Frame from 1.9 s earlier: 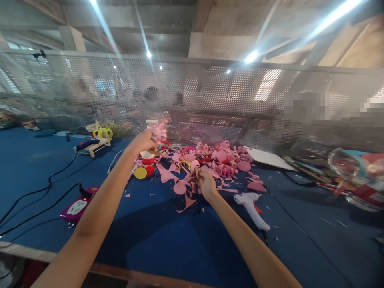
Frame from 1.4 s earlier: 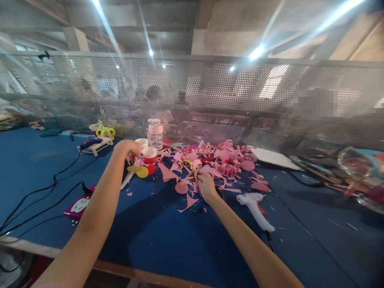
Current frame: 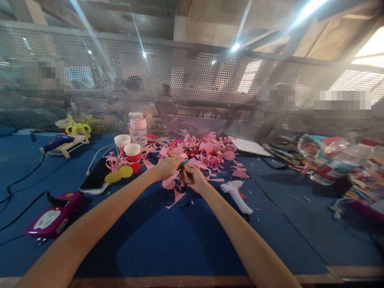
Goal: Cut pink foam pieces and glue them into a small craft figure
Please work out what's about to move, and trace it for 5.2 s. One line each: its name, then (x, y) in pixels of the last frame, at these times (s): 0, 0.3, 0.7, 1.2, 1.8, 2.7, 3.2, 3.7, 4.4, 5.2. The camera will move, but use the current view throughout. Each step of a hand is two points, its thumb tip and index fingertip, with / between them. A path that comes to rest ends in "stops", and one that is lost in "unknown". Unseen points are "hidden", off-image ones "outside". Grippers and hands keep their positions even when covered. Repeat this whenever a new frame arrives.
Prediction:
dark-handled scissors: (183, 174) (183, 173) (183, 173) (199, 184) stops
clump of pink and magenta foam scraps: hidden hidden hidden hidden (195, 126) (174, 137) (175, 145) (174, 147) hidden hidden
left hand: (176, 166)/(182, 166) (177, 165)/(182, 164) (178, 164)/(182, 164) (165, 144)/(167, 142) (169, 139)/(170, 136) (176, 146)/(175, 145) (173, 150)/(174, 157) (166, 149)/(168, 153) (154, 147)/(158, 150) (172, 157)/(173, 159)
right hand: (182, 164)/(187, 172) (182, 165)/(186, 170) (181, 163)/(187, 172) (206, 149)/(211, 151) (202, 132)/(202, 141) (178, 140)/(175, 147) (171, 150)/(169, 156) (169, 150)/(166, 158) (169, 155)/(167, 157) (176, 151)/(174, 159)

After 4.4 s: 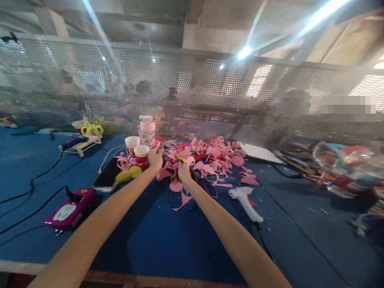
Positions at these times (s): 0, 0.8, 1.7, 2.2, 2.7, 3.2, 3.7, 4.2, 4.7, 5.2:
magenta foam circle: hidden hidden (175, 157) (172, 156) (171, 156) (171, 155) (170, 153) (168, 158) (164, 164) (161, 165)
magenta foam circle: hidden hidden (186, 144) (186, 144) (186, 144) (190, 136) (179, 177) (181, 169) (184, 167) (186, 164)
left hand: (162, 149)/(166, 153) (179, 160)/(180, 162) (168, 154)/(171, 157) (167, 152)/(169, 155) (168, 152)/(169, 156) (166, 152)/(168, 153) (168, 153)/(169, 148) (170, 156)/(172, 151) (167, 169)/(165, 161) (162, 165)/(161, 159)
right hand: (177, 158)/(174, 160) (183, 154)/(181, 162) (180, 150)/(177, 157) (184, 152)/(180, 150) (184, 146)/(188, 144) (189, 134)/(193, 139) (179, 173)/(179, 179) (184, 167)/(182, 172) (186, 171)/(183, 166) (190, 170)/(185, 167)

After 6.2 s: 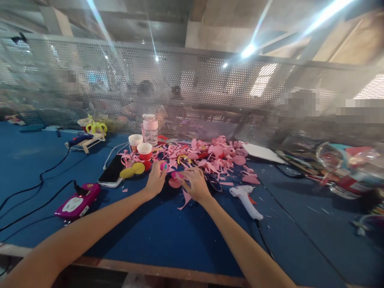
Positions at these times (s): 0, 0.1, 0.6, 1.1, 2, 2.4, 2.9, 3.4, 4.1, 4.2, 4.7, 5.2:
magenta foam circle: (163, 166) (171, 175) hidden hidden (166, 169) (167, 170) (169, 170) (168, 172) (163, 174) stops
bunch of pink foam scraps: hidden hidden hidden hidden hidden (194, 147) (195, 139) (195, 129) (180, 157) (181, 157) (175, 152) (177, 153)
left hand: (164, 167)/(165, 163) (173, 176)/(175, 169) (178, 182)/(178, 171) (175, 178)/(174, 168) (169, 173)/(172, 167) (168, 175)/(172, 171) (170, 174)/(172, 167) (169, 172)/(170, 166) (177, 151)/(178, 145) (181, 149)/(181, 143) (178, 147)/(173, 139) (180, 151)/(176, 145)
right hand: (180, 178)/(178, 175) (194, 166)/(192, 166) (175, 148)/(180, 143) (174, 159)/(175, 144) unknown

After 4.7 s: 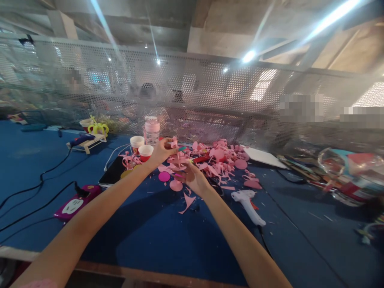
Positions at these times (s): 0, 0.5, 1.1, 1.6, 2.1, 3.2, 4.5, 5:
magenta foam circle: (164, 177) (164, 177) (164, 177) (164, 177) (166, 178) (165, 175) (176, 172) (173, 173)
light pink foam circle: hidden hidden hidden (191, 165) (191, 166) (189, 165) (184, 169) (183, 172)
left hand: (181, 150)/(175, 142) (182, 154)/(178, 148) (181, 162)/(178, 154) (175, 164)/(177, 149) (174, 185)/(170, 168) (165, 165)/(166, 164) (173, 170)/(173, 166) (176, 168)/(168, 161)
right hand: (187, 162)/(183, 163) (182, 172)/(178, 165) (181, 170)/(178, 167) (187, 166)/(187, 165) (193, 166)/(196, 164) (191, 166)/(191, 161) (178, 170)/(180, 169) (176, 172)/(177, 170)

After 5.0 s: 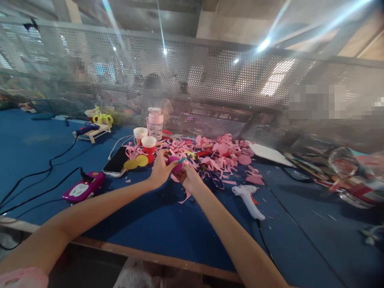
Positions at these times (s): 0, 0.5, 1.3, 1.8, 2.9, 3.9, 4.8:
magenta foam circle: (175, 164) (175, 163) (172, 164) (173, 164) (174, 159) (174, 167) (176, 187)
light pink foam circle: (185, 164) (186, 164) (190, 159) (190, 160) (190, 161) (192, 170) (188, 161)
left hand: (178, 160)/(170, 152) (179, 159)/(168, 152) (175, 163)/(171, 157) (175, 165)/(173, 160) (171, 167)/(175, 161) (177, 166)/(176, 165) (178, 187)/(183, 180)
right hand: (178, 164)/(179, 162) (176, 165)/(180, 164) (186, 160)/(187, 159) (192, 160)/(194, 157) (192, 161)/(191, 158) (192, 168)/(194, 162) (239, 199)/(257, 195)

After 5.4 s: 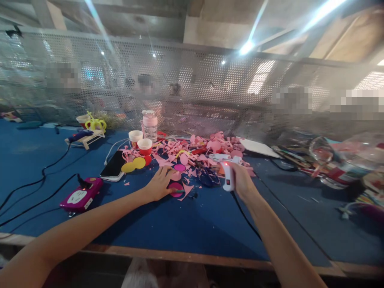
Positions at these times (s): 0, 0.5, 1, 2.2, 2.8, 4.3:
white hot glue gun: (228, 170) (221, 163) (218, 162) (222, 161) (222, 161) (207, 165)
translucent glue stick: hidden hidden hidden hidden (198, 112) (197, 218)
left hand: (177, 190)/(178, 173) (184, 139)/(183, 135) (180, 138)/(180, 135) (180, 137)/(180, 136) (190, 119)/(188, 122) (208, 207)/(202, 207)
right hand: (224, 162)/(218, 163) (221, 162)/(213, 166) (211, 166)/(204, 169) (215, 165)/(207, 167) (215, 164)/(212, 168) (208, 172)/(209, 170)

